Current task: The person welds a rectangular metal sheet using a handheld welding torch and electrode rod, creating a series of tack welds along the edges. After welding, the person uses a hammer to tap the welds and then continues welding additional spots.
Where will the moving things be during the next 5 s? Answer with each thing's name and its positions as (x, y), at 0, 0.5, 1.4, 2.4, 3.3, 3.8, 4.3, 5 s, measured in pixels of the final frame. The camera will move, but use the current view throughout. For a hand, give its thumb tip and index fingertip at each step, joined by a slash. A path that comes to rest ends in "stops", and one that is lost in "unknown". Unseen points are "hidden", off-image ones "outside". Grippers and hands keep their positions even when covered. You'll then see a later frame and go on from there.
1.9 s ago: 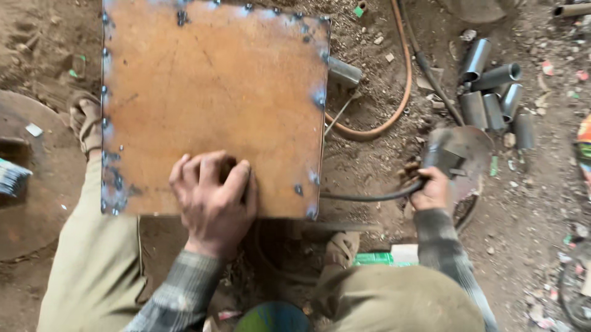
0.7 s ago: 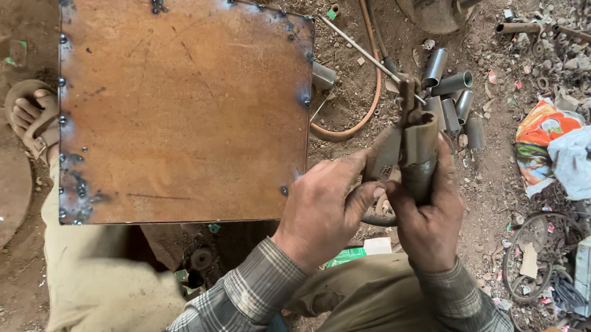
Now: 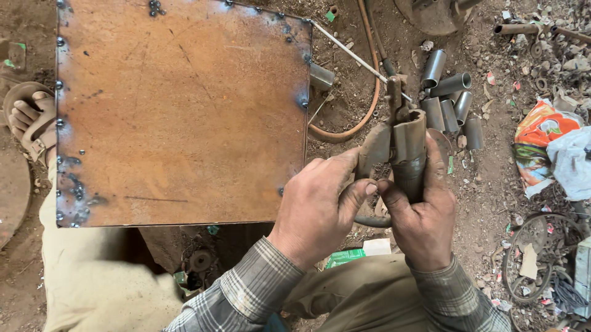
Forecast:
welding electrode holder with rod: (406, 146) (404, 145) (404, 149) (410, 149) (428, 147) (429, 138) (435, 130) (446, 102)
left hand: (373, 186)/(363, 151) (371, 185)/(362, 145) (360, 191)/(357, 156) (369, 191)/(365, 156) (371, 193)/(377, 154) (383, 187)/(379, 148) (386, 174)/(388, 150) (396, 154)/(397, 111)
right hand: (381, 182)/(427, 133) (382, 184)/(423, 136) (377, 184)/(406, 148) (382, 185)/(408, 151) (394, 182)/(414, 151) (396, 180)/(427, 138) (401, 173)/(428, 131) (407, 153)/(438, 113)

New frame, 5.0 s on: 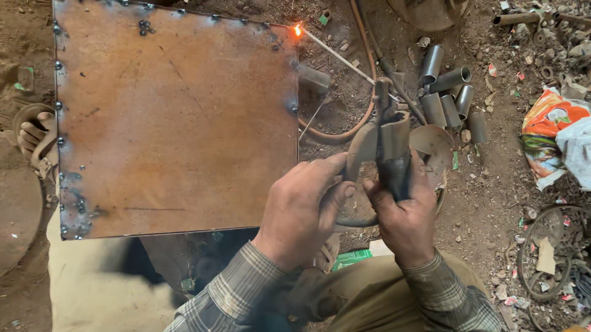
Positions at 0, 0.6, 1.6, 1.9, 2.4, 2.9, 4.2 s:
welding electrode holder with rod: (392, 144) (397, 133) (417, 103) (405, 155) (403, 268) (314, 274) (300, 263)
left hand: (349, 190)/(346, 157) (351, 179)/(356, 145) (370, 135)/(372, 104) (368, 177)/(365, 154) (356, 281)/(340, 264) (289, 284)/(279, 274) (271, 278)/(269, 261)
right hand: (368, 183)/(393, 147) (374, 170)/(395, 137) (391, 140)/(410, 105) (393, 185)/(405, 158) (404, 295)/(420, 256) (329, 318)/(338, 269) (310, 302)/(320, 253)

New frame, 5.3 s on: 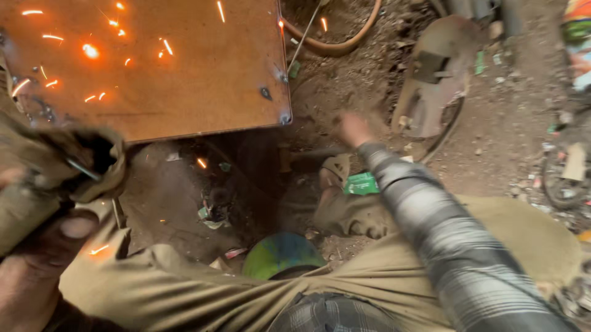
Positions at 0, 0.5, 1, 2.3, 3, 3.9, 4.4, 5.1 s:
welding electrode holder with rod: (55, 180) (163, 104) (161, 58) (166, 53) (178, 48) (164, 34) (168, 44) (171, 51)
hammer: (309, 155) (306, 137) (349, 44) (330, 38) outside outside (336, 43) (325, 111)
left hand: (142, 210)/(130, 187) (159, 133)/(145, 140) (127, 44)/(143, 55) (127, 52)/(145, 53) (150, 54)/(161, 68) (140, 35)/(156, 60) (139, 36)/(158, 47) (147, 41)/(163, 58)
right hand: (330, 133)/(334, 121) (316, 147)/(320, 135) (339, 70)/(339, 59) (322, 74)/(327, 68) (314, 36)/(322, 36) (352, 25)/(361, 11) (325, 78)/(337, 70) (321, 128)/(329, 122)

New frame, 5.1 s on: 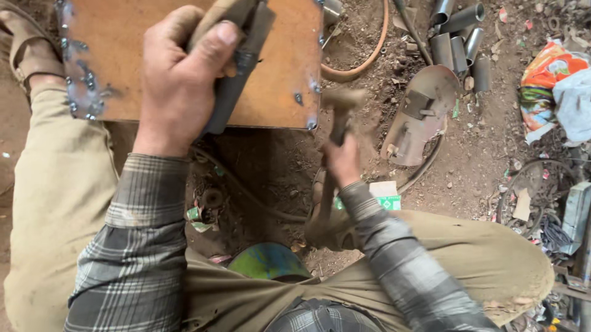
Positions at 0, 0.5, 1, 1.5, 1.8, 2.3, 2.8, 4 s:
welding electrode holder with rod: (242, 41) (273, 67) (287, 87) (447, 282) (413, 271) (412, 263) (422, 256) (424, 243)
hammer: (340, 124) (404, 166) (315, 166) (285, 162) stops
left hand: (231, 27)/(228, 47) (272, 68)/(248, 86) (284, 98)/(250, 113) outside/(394, 306) (390, 311)/(364, 290) (384, 297)/(351, 285) (397, 306)/(385, 283) (397, 288)/(367, 270)
right hand: (326, 142)/(334, 137) (352, 173)/(357, 164) (306, 170)/(317, 157) (425, 314)/(422, 265) (408, 301)/(411, 265) (402, 294)/(410, 253) (424, 310)/(422, 261) (418, 285)/(421, 256)

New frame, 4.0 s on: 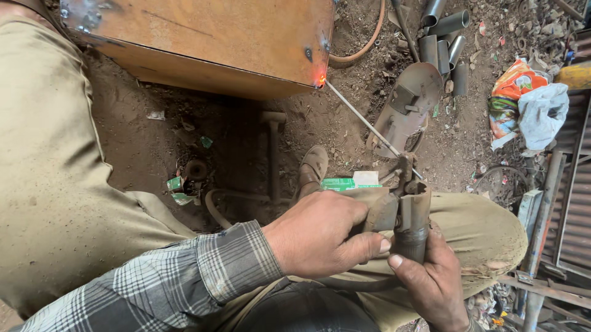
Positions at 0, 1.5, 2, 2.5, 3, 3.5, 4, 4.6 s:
welding electrode holder with rod: (407, 214) (410, 190) (407, 192) (426, 199) (398, 164) (406, 172) (407, 169) (452, 147)
left hand: (385, 246)/(354, 234) (385, 215)/(360, 209) (382, 214)/(364, 211) (393, 232)/(377, 215) (363, 183)/(347, 175) (376, 195)/(349, 194) (372, 194)/(350, 196) (409, 175)/(394, 161)
right hand: (396, 258)/(400, 232) (394, 233)/(400, 202) (392, 232)/(400, 196) (404, 239)/(405, 217) (380, 208)/(391, 183) (387, 220)/(397, 194) (380, 215)/(398, 197) (425, 209)/(435, 180)

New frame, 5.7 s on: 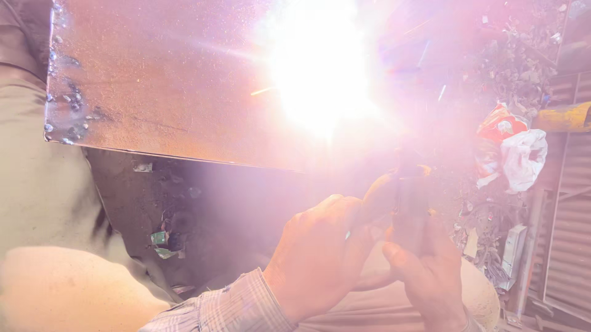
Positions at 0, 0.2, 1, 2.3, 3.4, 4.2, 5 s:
welding electrode holder with rod: (409, 198) (412, 200) (425, 204) (382, 174) (382, 209) (181, 157) (225, 113)
hammer: (262, 198) (262, 198) (262, 198) (262, 198) (262, 198) (262, 198) (359, 161)
left hand: (376, 228)/(367, 219) (377, 230)/(362, 230) (378, 252)/(377, 229) (340, 235)/(333, 184) (340, 272)/(334, 220) (231, 204)/(215, 192) (245, 157)/(230, 147)
right hand: (392, 248)/(398, 220) (387, 246)/(406, 224) (403, 239)/(405, 226) (363, 212)/(369, 195) (361, 239)/(363, 223) (259, 224)/(274, 213) (313, 167)/(310, 157)

